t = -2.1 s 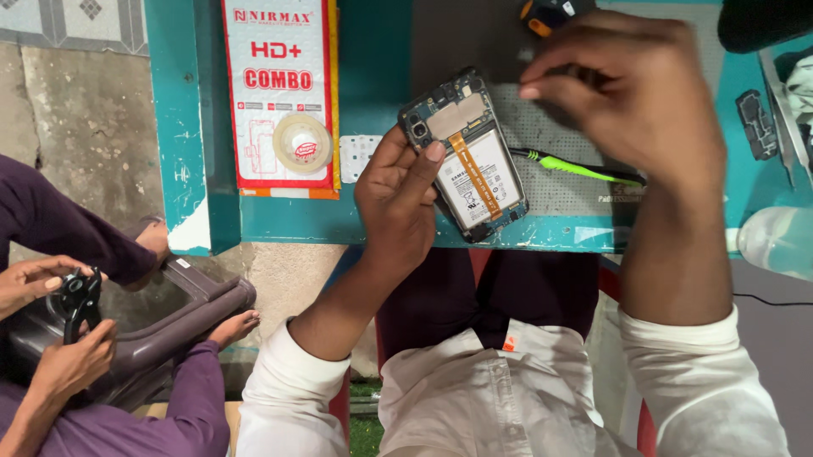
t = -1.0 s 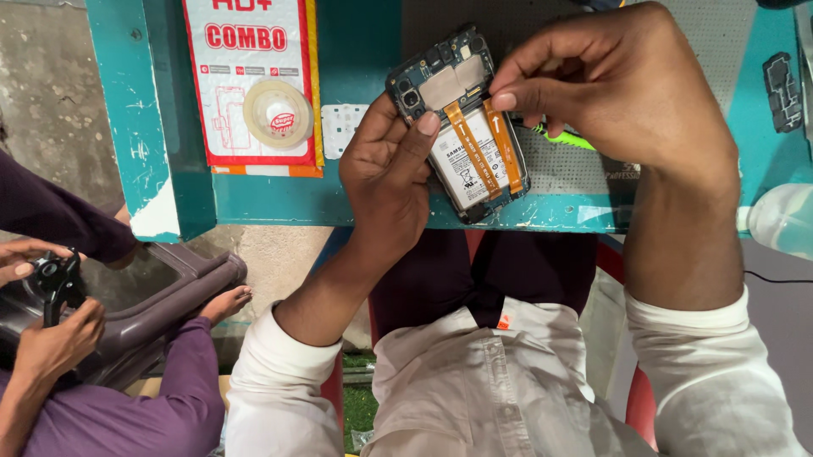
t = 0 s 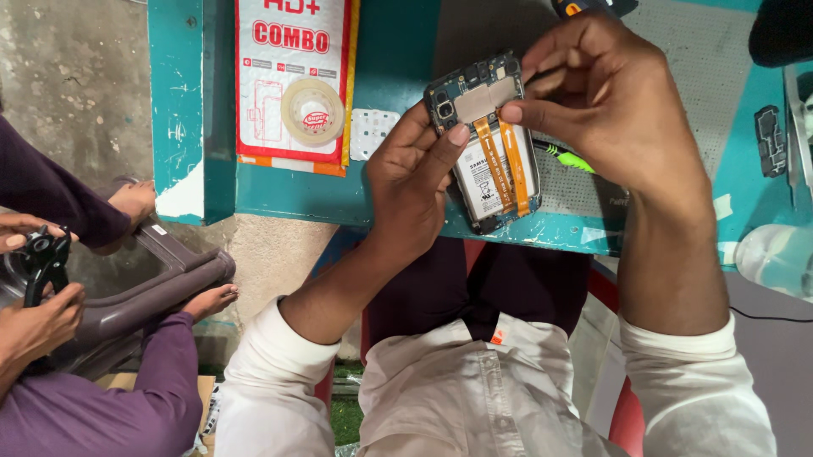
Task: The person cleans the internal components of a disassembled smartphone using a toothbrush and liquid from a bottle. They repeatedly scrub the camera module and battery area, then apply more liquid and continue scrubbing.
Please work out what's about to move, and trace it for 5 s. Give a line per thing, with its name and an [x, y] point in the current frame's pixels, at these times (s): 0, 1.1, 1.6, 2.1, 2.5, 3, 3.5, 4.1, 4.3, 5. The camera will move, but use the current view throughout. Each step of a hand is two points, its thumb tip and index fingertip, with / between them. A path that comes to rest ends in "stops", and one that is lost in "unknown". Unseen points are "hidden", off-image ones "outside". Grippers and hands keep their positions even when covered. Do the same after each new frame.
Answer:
opened smartphone: [483, 142] [483, 137] [484, 138] [483, 139] [481, 139] [481, 136] [480, 118] [458, 116] stops
left hand: [458, 134]/[457, 91] [459, 133]/[462, 86] [459, 135]/[462, 87] [457, 133]/[462, 86] [454, 133]/[459, 87] [453, 126]/[455, 81] [478, 145]/[481, 110] [482, 149]/[472, 100] [481, 153]/[463, 97] [505, 186]/[456, 85]
right hand: [510, 109]/[530, 70] [514, 100]/[517, 47] [512, 105]/[521, 53] [520, 98]/[517, 49] [508, 97]/[514, 48] [507, 95]/[513, 40] [507, 74]/[521, 26] [512, 54]/[514, 35] [520, 63]/[515, 52] [581, 105]/[592, 102]

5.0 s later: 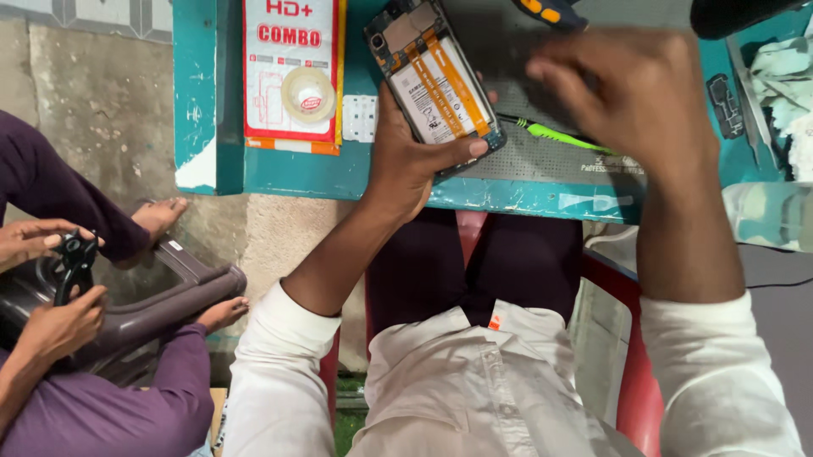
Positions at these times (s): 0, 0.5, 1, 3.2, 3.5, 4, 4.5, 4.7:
dark bottle of cleaning liquid: [737, 13] [737, 13] hidden hidden hidden [569, 69] [561, 64] [565, 60]
left hand: [485, 144]/[435, 60] [482, 139]/[424, 58] [479, 141]/[426, 66] [476, 122]/[418, 55] [479, 118]/[422, 53] [473, 127]/[415, 69] [477, 127]/[412, 70] [480, 126]/[414, 68]
right hand: [546, 64]/[555, 60] [562, 138]/[582, 129] [561, 144]/[574, 133] [710, 52]/[706, 32] [727, 35]/[714, 14] [556, 103]/[549, 100] [538, 91]/[519, 105] [540, 94]/[518, 104]

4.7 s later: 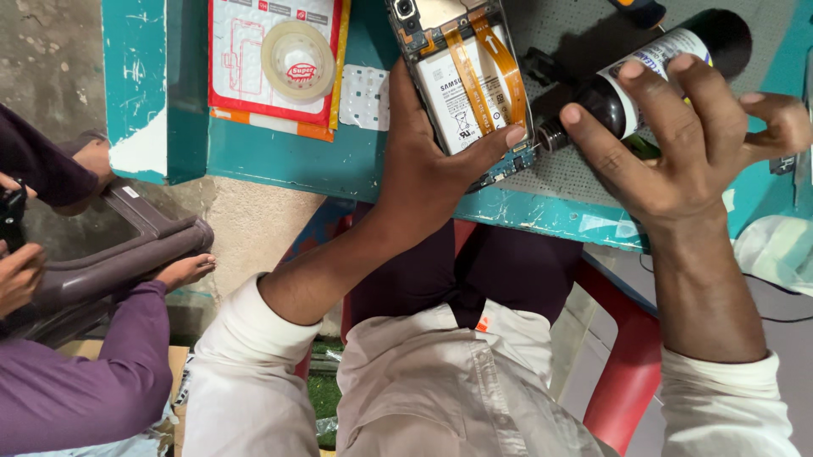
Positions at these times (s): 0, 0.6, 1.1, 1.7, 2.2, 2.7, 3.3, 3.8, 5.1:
opened smartphone: [462, 80] [463, 84] [463, 86] [462, 88] [452, 85] [459, 75] [457, 78] [459, 77] [453, 95]
green and black toothbrush: [607, 119] [607, 119] [607, 119] [607, 119] [607, 119] [607, 119] [607, 119] [607, 119] [660, 128]
dark bottle of cleaning liquid: [648, 79] [653, 82] [654, 83] [654, 84] [728, 58] outside outside hidden [777, 31]
left hand: [518, 134]/[450, 50] [518, 136]/[450, 54] [518, 137]/[453, 61] [516, 137]/[454, 58] [504, 140]/[447, 57] [503, 141]/[448, 57] [504, 143]/[445, 58] [505, 144]/[449, 60] [514, 135]/[455, 64]
right hand: [591, 105]/[564, 112] [588, 112]/[564, 117] [589, 109]/[564, 117] [591, 100]/[563, 112] [695, 94]/[797, 52] outside outside outside [635, 123]/[613, 123]

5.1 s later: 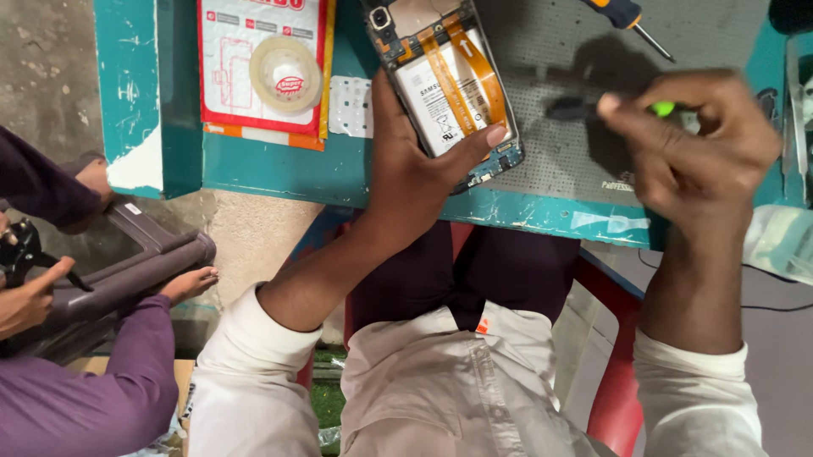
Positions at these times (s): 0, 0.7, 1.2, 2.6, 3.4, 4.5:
opened smartphone: [443, 86] [440, 88] [444, 80] [433, 83] [428, 81] [426, 71]
green and black toothbrush: [658, 109] [632, 121] [619, 91] [612, 108] [599, 97] [617, 84]
left hand: [507, 124]/[444, 54] [505, 124]/[430, 41] [497, 126]/[433, 58] [499, 108]/[436, 48] [484, 104]/[426, 41] [481, 99]/[430, 46]
right hand: [632, 105]/[609, 106] [534, 151]/[566, 134] [533, 137]/[544, 111] [523, 140]/[555, 110] [498, 139]/[539, 88] [516, 135]/[579, 59]

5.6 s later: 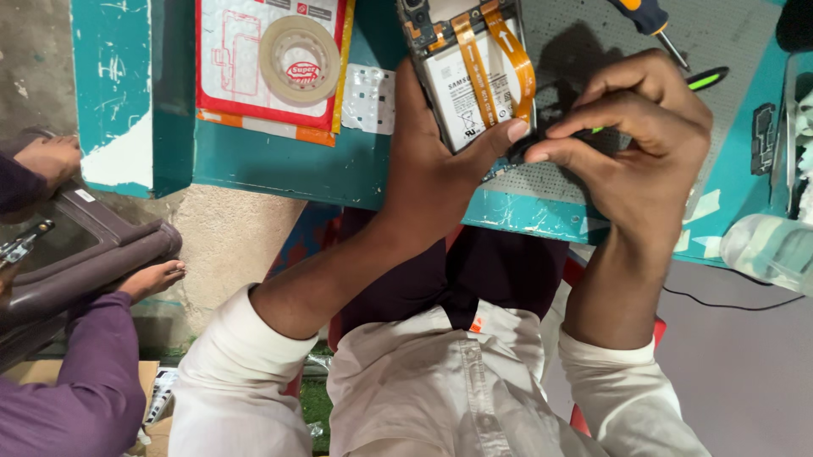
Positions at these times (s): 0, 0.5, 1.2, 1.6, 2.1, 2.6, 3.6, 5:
green and black toothbrush: [620, 116] [617, 116] [608, 123] [599, 125] [656, 108] [634, 116] [608, 126] [639, 134]
left hand: [534, 113]/[471, 41] [512, 121]/[462, 62] [530, 110]/[477, 50] [540, 105]/[484, 45] [533, 107]/[473, 33] [537, 110]/[481, 46] [549, 106]/[491, 33] [536, 111]/[487, 44]
right hand: [524, 156]/[565, 120] [521, 154]/[555, 114] [524, 157]/[563, 115] [519, 165]/[563, 112] [577, 137]/[644, 77] [539, 146]/[587, 104] [521, 168]/[556, 124] [546, 179]/[591, 125]

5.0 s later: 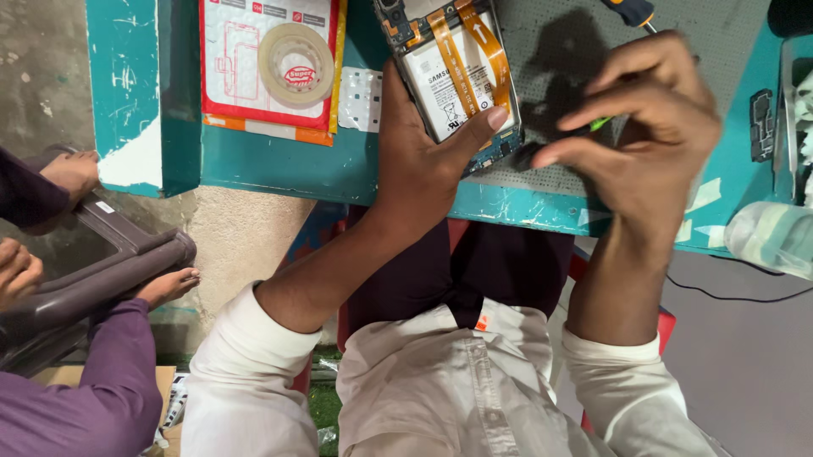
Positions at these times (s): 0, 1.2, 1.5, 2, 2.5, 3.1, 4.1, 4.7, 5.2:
opened smartphone: [448, 74] [455, 74] [453, 72] [458, 60] [463, 50] [473, 57] [525, 76] [567, 78] [567, 63]
green and black toothbrush: [614, 116] [585, 123] [582, 131] [585, 126] [590, 133] [621, 126] [653, 166] [693, 170] [673, 161]
left hand: [511, 97]/[461, 37] [513, 101]/[465, 38] [511, 97]/[463, 46] [512, 98]/[465, 30] [521, 99]/[477, 34] [525, 111]/[486, 48] [556, 141]/[528, 74] [607, 143]/[578, 71] [602, 124]/[572, 46]
right hand: [528, 165]/[569, 110] [481, 163]/[552, 101] [486, 164]/[568, 105] [489, 156]/[574, 108] [492, 170]/[569, 126] [513, 153]/[600, 113] [541, 191]/[628, 155] [582, 178]/[686, 149] [561, 170]/[658, 138]

